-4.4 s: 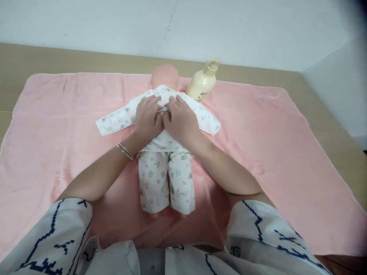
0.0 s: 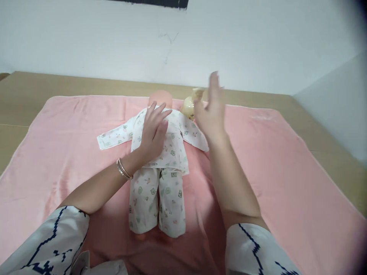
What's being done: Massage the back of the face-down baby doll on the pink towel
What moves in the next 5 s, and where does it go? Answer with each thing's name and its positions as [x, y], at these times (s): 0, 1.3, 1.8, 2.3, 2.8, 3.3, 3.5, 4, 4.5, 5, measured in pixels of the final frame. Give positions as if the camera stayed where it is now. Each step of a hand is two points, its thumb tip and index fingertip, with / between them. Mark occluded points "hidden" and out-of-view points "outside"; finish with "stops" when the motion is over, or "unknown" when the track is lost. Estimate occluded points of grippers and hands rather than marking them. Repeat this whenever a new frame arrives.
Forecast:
left hand: [163, 120]/[173, 110] [127, 98]/[184, 93] [197, 206]/[217, 124] [103, 108]/[132, 61] [155, 119]/[155, 113] [146, 125]/[150, 116] [143, 126]/[149, 116] [144, 126]/[149, 116] [151, 125]/[154, 119] [155, 127]/[155, 116]

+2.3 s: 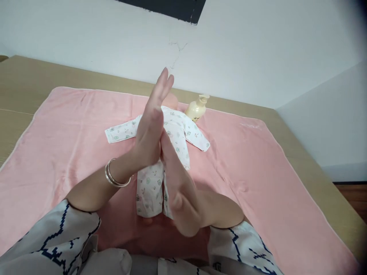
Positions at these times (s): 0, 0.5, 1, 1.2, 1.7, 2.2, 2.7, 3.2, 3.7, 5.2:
left hand: [157, 101]/[176, 67] [164, 117]/[162, 112] [156, 122]/[159, 115] [154, 122]/[158, 114] [155, 123]/[158, 114] [160, 122]/[162, 117] [163, 124]/[162, 115] [162, 127]/[164, 122] [163, 127]/[167, 123] [164, 124]/[164, 117]

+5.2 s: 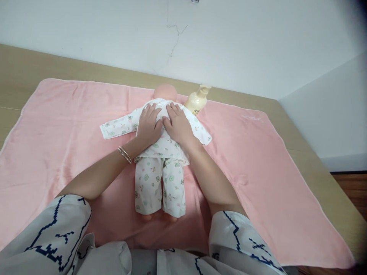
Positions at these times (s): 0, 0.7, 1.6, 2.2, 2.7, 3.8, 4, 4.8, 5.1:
left hand: [162, 118]/[162, 111] [161, 117]/[163, 111] [158, 118]/[163, 111] [160, 117]/[163, 110] [158, 120]/[163, 115] [158, 121]/[162, 119] [159, 119]/[160, 111] [161, 121]/[164, 112] [160, 121]/[162, 117]

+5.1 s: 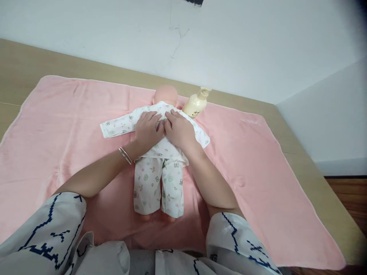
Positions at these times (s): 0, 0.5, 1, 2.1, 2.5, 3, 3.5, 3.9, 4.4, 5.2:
left hand: [160, 121]/[162, 117] [161, 117]/[162, 108] [161, 121]/[162, 111] [162, 124]/[163, 116] [161, 125]/[163, 113] [161, 124]/[163, 113] [161, 125]/[163, 113] [159, 121]/[162, 112] [158, 124]/[161, 113] [156, 118]/[158, 109]
right hand: [166, 120]/[164, 113] [165, 117]/[166, 107] [164, 123]/[167, 109] [165, 123]/[165, 110] [164, 121]/[164, 109] [164, 122]/[163, 110] [163, 122]/[164, 109] [164, 123]/[163, 110] [165, 123]/[163, 111] [161, 125]/[152, 114]

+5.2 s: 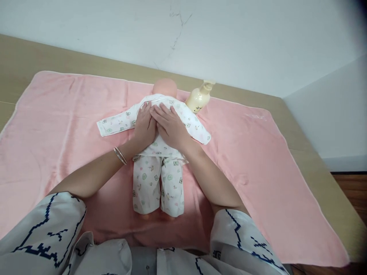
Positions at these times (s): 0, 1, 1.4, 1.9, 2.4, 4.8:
left hand: [155, 115]/[157, 105] [155, 116]/[154, 104] [156, 117]/[156, 105] [171, 117]/[174, 108] [192, 71]/[197, 74] [181, 131]/[211, 119]
right hand: [160, 122]/[151, 110] [161, 121]/[159, 106] [161, 120]/[160, 106] [185, 111]/[179, 92] [198, 100]/[200, 77] [146, 161]/[152, 116]

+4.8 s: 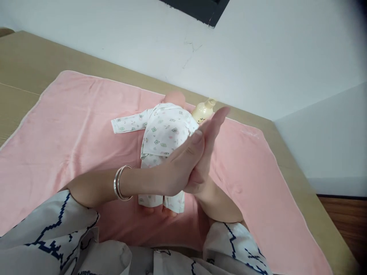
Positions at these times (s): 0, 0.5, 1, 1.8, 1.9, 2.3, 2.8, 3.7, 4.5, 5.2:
left hand: [207, 125]/[223, 122] [157, 99]/[165, 99] [159, 110]/[166, 109] [167, 112]/[170, 110] [167, 113]/[170, 110] [174, 119]/[172, 110] [171, 120]/[170, 110] [171, 121]/[168, 111] unknown
right hand: [167, 151]/[178, 115] [170, 126]/[163, 111] [171, 120]/[172, 111] [172, 117]/[173, 109] [173, 121]/[174, 111] [174, 118]/[173, 108] [174, 121]/[176, 110] [176, 120]/[175, 111] [171, 136]/[173, 120] [175, 124]/[174, 114]

